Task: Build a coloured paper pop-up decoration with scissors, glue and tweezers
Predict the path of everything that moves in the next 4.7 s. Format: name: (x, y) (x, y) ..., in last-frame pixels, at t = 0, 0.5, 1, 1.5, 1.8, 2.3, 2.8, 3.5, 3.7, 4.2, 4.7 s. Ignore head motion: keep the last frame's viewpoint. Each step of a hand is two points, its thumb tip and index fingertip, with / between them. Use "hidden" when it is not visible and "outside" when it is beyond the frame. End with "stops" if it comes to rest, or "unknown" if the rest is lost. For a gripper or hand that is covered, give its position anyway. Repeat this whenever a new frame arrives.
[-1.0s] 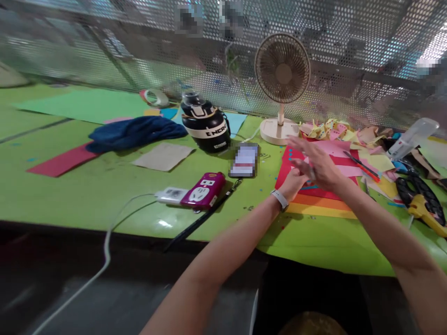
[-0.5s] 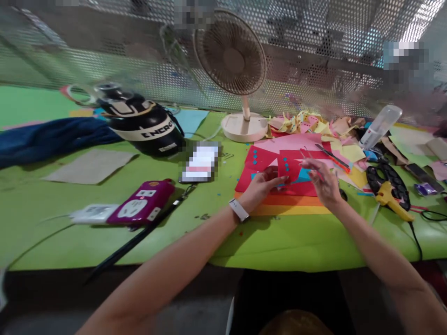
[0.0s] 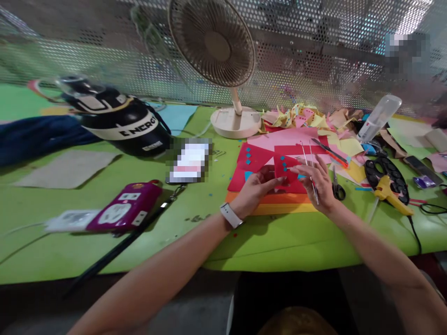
metal tweezers: (312, 181) (312, 182) (315, 182) (316, 178) (319, 177) (317, 178) (317, 179) (317, 179) (317, 179) (321, 176) (332, 165)
right hand: (300, 176)/(291, 168) (301, 179)/(290, 168) (302, 179)/(291, 168) (299, 175)/(299, 161) (299, 173)/(302, 160) (297, 175)/(301, 162) (296, 176)/(300, 163) (297, 175)/(300, 162) (296, 174)/(300, 163) (301, 172)/(304, 159) (317, 162)/(317, 151)

